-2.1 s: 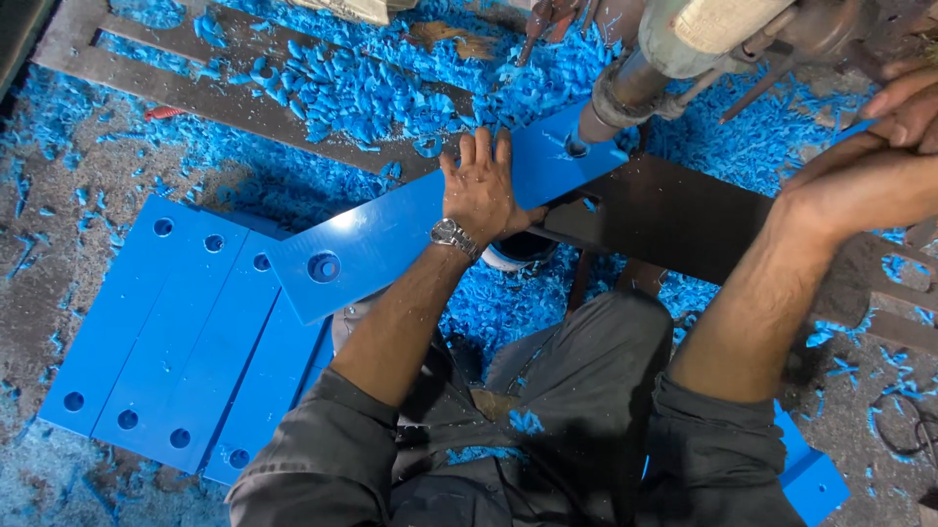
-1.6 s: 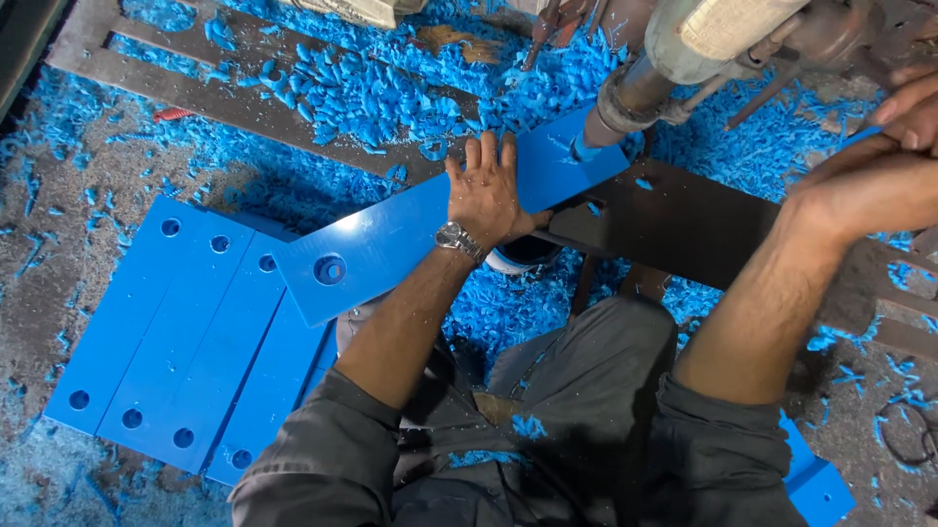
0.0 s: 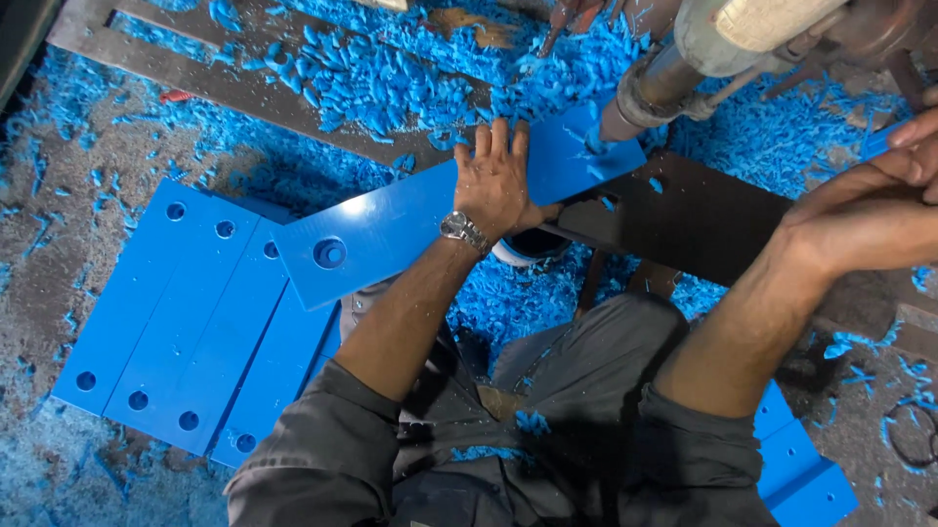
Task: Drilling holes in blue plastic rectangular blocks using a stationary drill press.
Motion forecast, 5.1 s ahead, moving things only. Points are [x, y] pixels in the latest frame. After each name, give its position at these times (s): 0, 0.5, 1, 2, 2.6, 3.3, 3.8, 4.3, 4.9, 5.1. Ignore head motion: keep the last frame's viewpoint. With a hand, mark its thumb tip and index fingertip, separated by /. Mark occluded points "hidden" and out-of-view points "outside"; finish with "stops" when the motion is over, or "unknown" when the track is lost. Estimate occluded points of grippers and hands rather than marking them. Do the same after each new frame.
blue plastic block with two holes: [451, 205] [452, 200] [464, 188] [489, 323] [540, 440] [541, 416] [537, 420] [537, 418] [531, 418] [540, 433]
drill press metal feed handle: [909, 85] [907, 91] [896, 160] [825, 115] hidden hidden hidden hidden hidden hidden
left hand: [555, 216]/[518, 121] [558, 216]/[517, 122] [565, 220]/[528, 126] [562, 343]/[554, 247] [628, 468]/[622, 378] [651, 379]/[658, 365] [641, 391]/[654, 381] [650, 363]/[642, 339] [617, 337]/[626, 323] [606, 379]/[585, 333]
right hand: outside/[919, 168] outside/[913, 145] outside/[904, 58] [830, 142]/[779, 184] [781, 159]/[750, 182] [684, 346]/[683, 347] [678, 345]/[680, 346] [679, 348]/[680, 350] stops

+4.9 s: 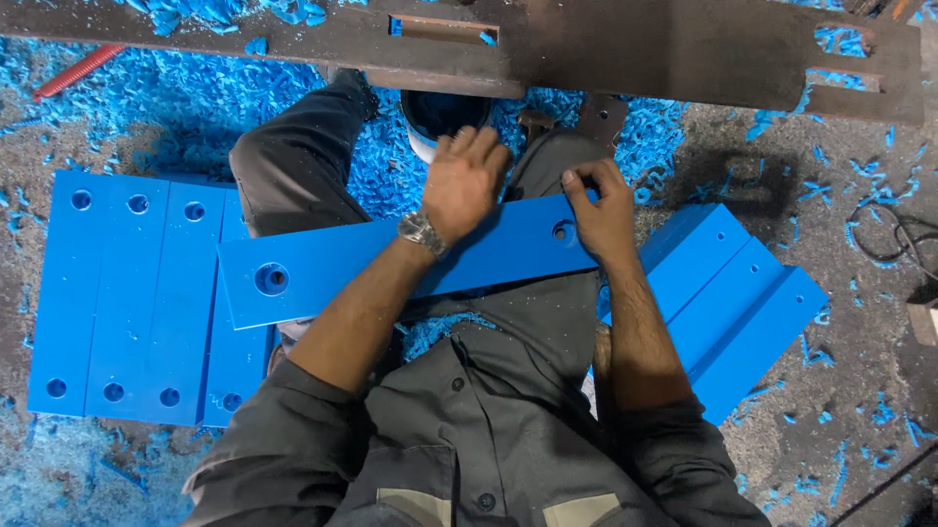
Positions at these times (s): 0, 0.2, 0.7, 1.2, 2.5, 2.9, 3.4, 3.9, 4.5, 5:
blue plastic block with two holes: [410, 259] [412, 264] [298, 335] [59, 480] [76, 454] [91, 448] [69, 430] stops
blue plastic block with two holes: [753, 348] [753, 348] [753, 348] [753, 348] [753, 348] [753, 348] [753, 348] [753, 348] [756, 387] [696, 367]
left hand: [502, 178]/[507, 162] [491, 216]/[464, 178] [374, 359]/[370, 285] [126, 420]/[27, 464] [133, 395]/[48, 447] [134, 396]/[55, 445] [320, 295]/[298, 268] [617, 326]/[618, 297] [614, 333]/[614, 306] [610, 402]/[695, 365]
right hand: [566, 176]/[573, 179] [570, 181]/[576, 184] [498, 199]/[494, 191] [249, 394]/[225, 367] [250, 378]/[245, 362] [243, 382]/[235, 366] [338, 417]/[318, 389] [677, 317]/[702, 321] [679, 392]/[730, 437] [667, 438]/[750, 396]

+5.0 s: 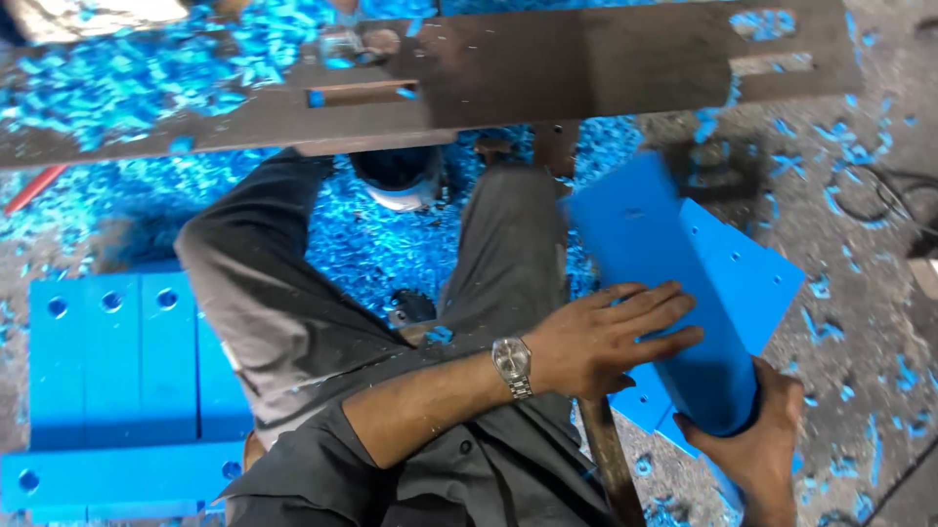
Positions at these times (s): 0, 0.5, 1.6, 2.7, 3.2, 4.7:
blue plastic block with two holes: [677, 315] [310, 335] [170, 263] [135, 230] [283, 254] [228, 210]
drill press metal feed handle: hidden [486, 4] outside outside outside outside
left hand: [620, 380]/[690, 328] [386, 368]/[393, 271] [288, 294]/[255, 209] [244, 229]/[158, 153] [385, 266]/[360, 167] [346, 194]/[294, 105]
right hand: [684, 411]/[754, 355] [434, 343]/[406, 256] outside outside/[492, 1] outside/[492, 1] outside

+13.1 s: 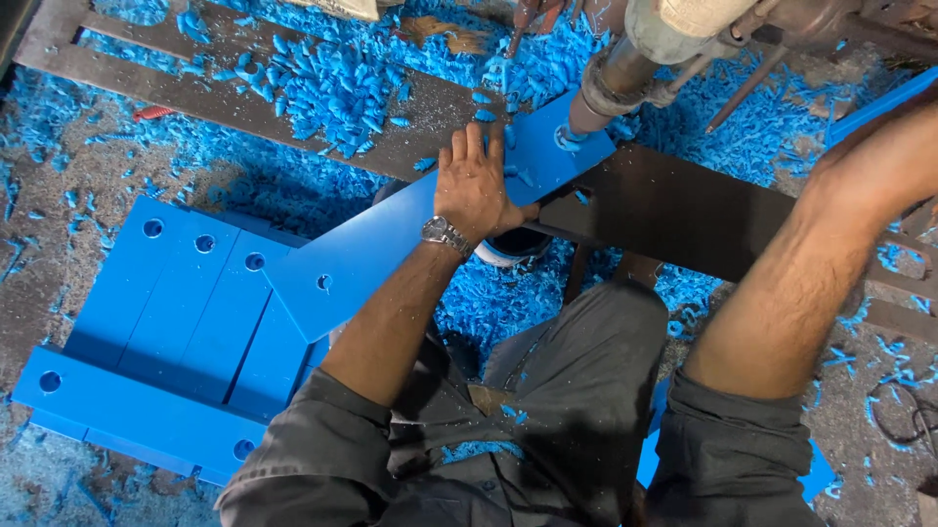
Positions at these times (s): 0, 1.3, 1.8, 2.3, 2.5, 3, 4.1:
drill press metal feed handle: hidden hidden [881, 66] [875, 69] [875, 69] [863, 85] hidden

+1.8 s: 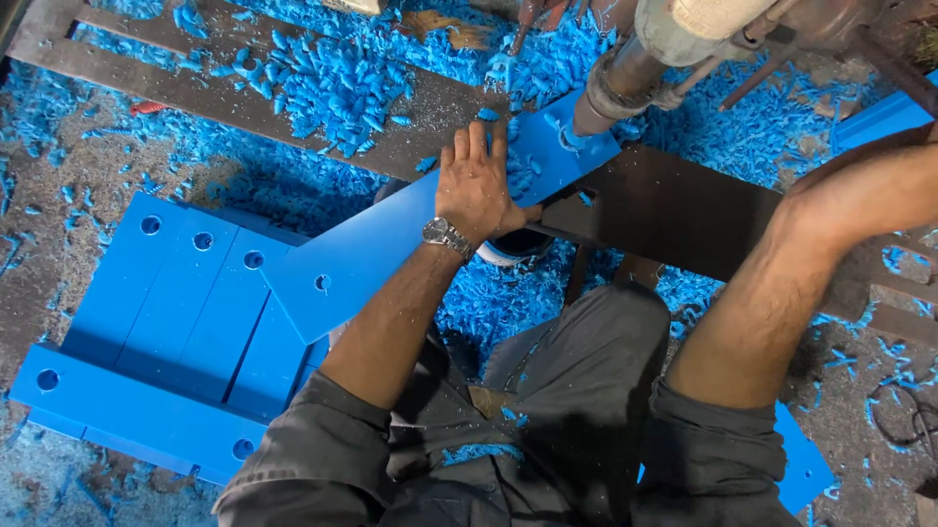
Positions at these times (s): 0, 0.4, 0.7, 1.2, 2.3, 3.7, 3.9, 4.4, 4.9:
blue plastic block with two holes: [438, 218] [438, 214] [437, 209] [437, 213] [452, 214] [461, 378] [467, 381] [468, 388] [470, 393]
drill press metal feed handle: [897, 70] [890, 73] [890, 74] [878, 89] hidden [797, 215] [797, 215] hidden hidden
left hand: [536, 213]/[495, 113] [537, 213]/[493, 112] [535, 214]/[494, 116] [538, 217]/[496, 119] [543, 215]/[503, 122] [545, 426]/[569, 325] [547, 438]/[579, 336] [547, 446]/[583, 343] [551, 449]/[585, 345]
right hand: outside outside/[917, 155] outside/[915, 97] outside/[898, 147] unknown

